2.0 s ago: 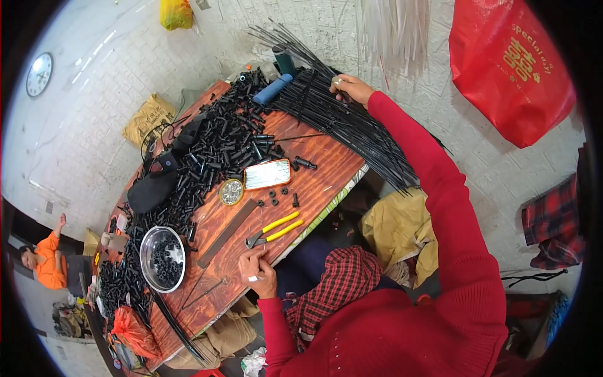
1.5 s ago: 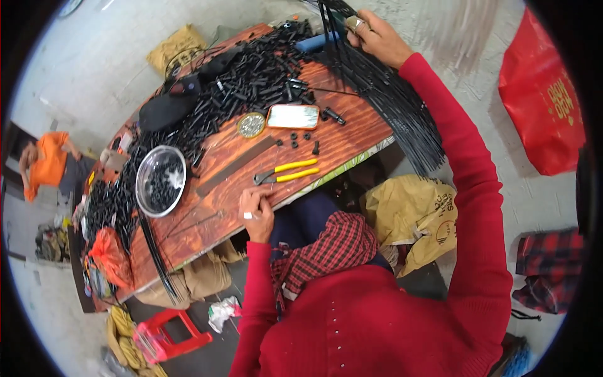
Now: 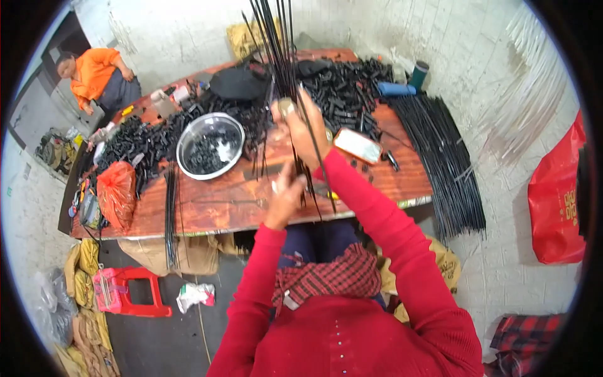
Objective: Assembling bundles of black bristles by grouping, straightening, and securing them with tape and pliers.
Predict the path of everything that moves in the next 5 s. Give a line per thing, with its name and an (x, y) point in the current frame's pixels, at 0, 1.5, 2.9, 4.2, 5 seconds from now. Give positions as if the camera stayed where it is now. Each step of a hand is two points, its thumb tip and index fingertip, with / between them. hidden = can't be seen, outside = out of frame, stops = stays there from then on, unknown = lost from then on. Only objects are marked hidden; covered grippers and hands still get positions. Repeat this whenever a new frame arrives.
bundle of thin black rods: (285, 94) (287, 113) (274, 123) (284, 136) (375, 106)
left hand: (304, 175)/(300, 156) (298, 182)/(296, 172) (283, 206)/(292, 199) (297, 204)/(296, 193) (262, 183)/(275, 193)
right hand: (287, 100)/(278, 94) (286, 139)/(281, 117) (349, 125)/(341, 119) (294, 171)/(296, 172) (380, 132)/(363, 131)

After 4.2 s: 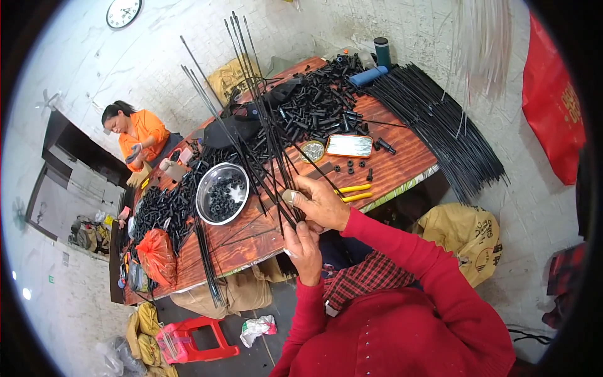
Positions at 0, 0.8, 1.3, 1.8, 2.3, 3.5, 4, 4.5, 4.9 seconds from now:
bundle of thin black rods: (269, 170) (326, 113) (278, 154) (277, 173) (279, 182) (278, 199) (278, 192) (279, 201) (283, 200)
left hand: (300, 223)/(299, 214) (261, 216)/(276, 220) (292, 215)/(312, 230) (315, 223)/(334, 233) (319, 235)/(330, 233) (282, 201)/(283, 192) (284, 199)/(287, 195) (285, 203)/(285, 198) (293, 203)/(291, 200)
right hand: (287, 196)/(291, 196) (338, 135)/(326, 140) (301, 175)/(301, 176) (293, 192)/(291, 189) (303, 207)/(300, 200) (319, 206)/(313, 211) (327, 217)/(319, 211) (320, 218)/(317, 221) (328, 217)/(323, 220)

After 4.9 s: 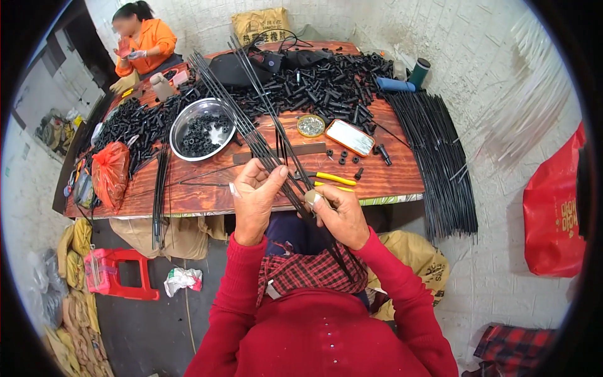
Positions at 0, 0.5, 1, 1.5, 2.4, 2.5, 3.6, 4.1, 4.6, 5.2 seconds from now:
bundle of thin black rods: (273, 160) (269, 159) (273, 161) (277, 163) (277, 160) (276, 160) (273, 158) (277, 158) (279, 160) (290, 168)
left hand: (283, 168)/(281, 164) (280, 167)/(275, 153) (281, 165)/(277, 150) (284, 166)/(282, 156) (291, 168)/(290, 159) (291, 168)/(290, 159) (283, 163)/(285, 155) (291, 170)/(289, 155) (292, 169)/(289, 154) (297, 169)/(292, 156)
right hand: (312, 198)/(304, 198) (318, 194)/(311, 194) (314, 203)/(309, 197) (320, 203)/(314, 204) (323, 202)/(317, 202) (322, 203)/(316, 202) (322, 207)/(319, 205) (323, 209)/(319, 207) (334, 209)/(324, 208) (335, 215)/(329, 191)

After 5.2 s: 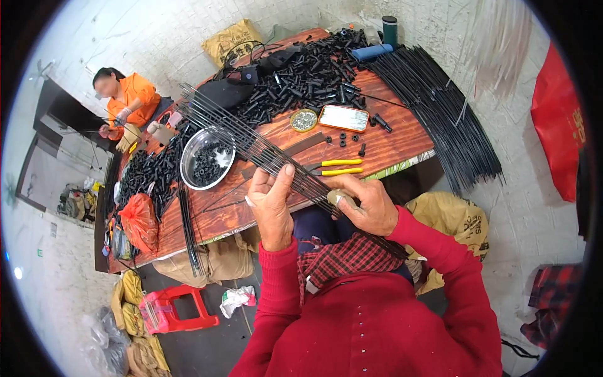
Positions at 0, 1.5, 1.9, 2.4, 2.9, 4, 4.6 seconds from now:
bundle of thin black rods: (283, 168) (288, 183) (296, 176) (292, 163) (288, 165) (299, 168) (305, 177)
single thin black rod: hidden (378, 107) (388, 105) hidden hidden (391, 121) (391, 121)
left hand: (289, 167)/(281, 157) (274, 164)/(272, 153) (280, 160)/(276, 150) (299, 166)/(291, 155) (294, 170)/(292, 161) (304, 169)/(303, 164) (303, 184)/(282, 152)
right hand: (339, 198)/(326, 178) (408, 106)/(406, 106) (405, 111)/(406, 110) (319, 185)/(315, 191) (327, 185)/(323, 192) (333, 185)/(327, 195) (332, 190)/(326, 202)

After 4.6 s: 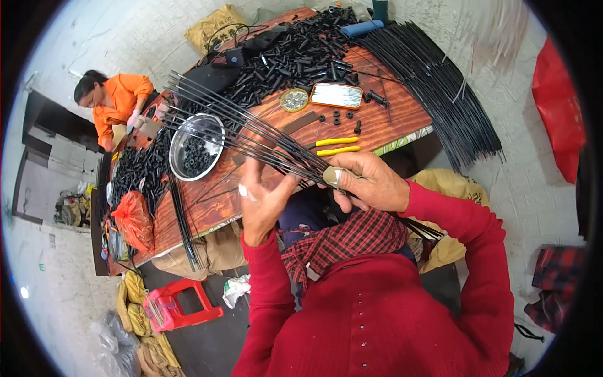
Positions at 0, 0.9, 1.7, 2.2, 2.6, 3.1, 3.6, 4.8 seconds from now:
bundle of thin black rods: (297, 160) (307, 190) (337, 228) (322, 235) (279, 205) (276, 179) (259, 172) (279, 177)
left hand: (295, 168)/(270, 135) (308, 178)/(299, 144) (349, 235)/(353, 213) (334, 251)/(337, 248) (274, 145)/(282, 137) (276, 138)/(280, 137) (271, 138)/(277, 137) (303, 194)/(299, 155)
right hand: (328, 173)/(322, 186) (338, 192)/(322, 211) (343, 247)/(334, 258) (338, 260)/(325, 270) (290, 226)/(282, 237) (298, 199)/(295, 211) (300, 192)/(297, 201) (307, 201)/(306, 200)

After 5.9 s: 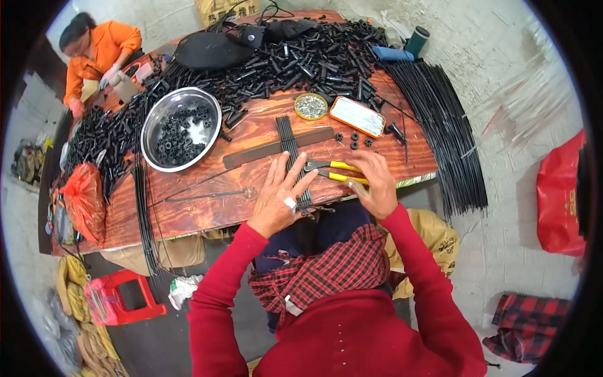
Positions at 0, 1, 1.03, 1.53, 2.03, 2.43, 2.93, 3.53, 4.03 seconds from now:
bundle of thin black rods: (297, 174) (291, 188) (291, 189) (291, 186) (302, 178) (308, 180) (306, 186) (304, 187) (301, 181)
yellow-handled pliers: (337, 171) (375, 159) stops
left hand: (304, 208)/(317, 170) (299, 205)/(307, 171) (300, 202)/(308, 171) (307, 206)/(309, 163) (306, 220)/(296, 156) (314, 195)/(317, 166) (306, 208)/(312, 186) (305, 201)/(311, 184) (303, 190)/(309, 170)
right hand: (353, 180)/(353, 164) (298, 223)/(292, 197) (297, 218)/(292, 197) (300, 209)/(294, 196) (301, 207)/(298, 199) (302, 206)/(296, 194) (302, 211)/(294, 198) (300, 209)/(304, 199) (298, 209)/(307, 198)

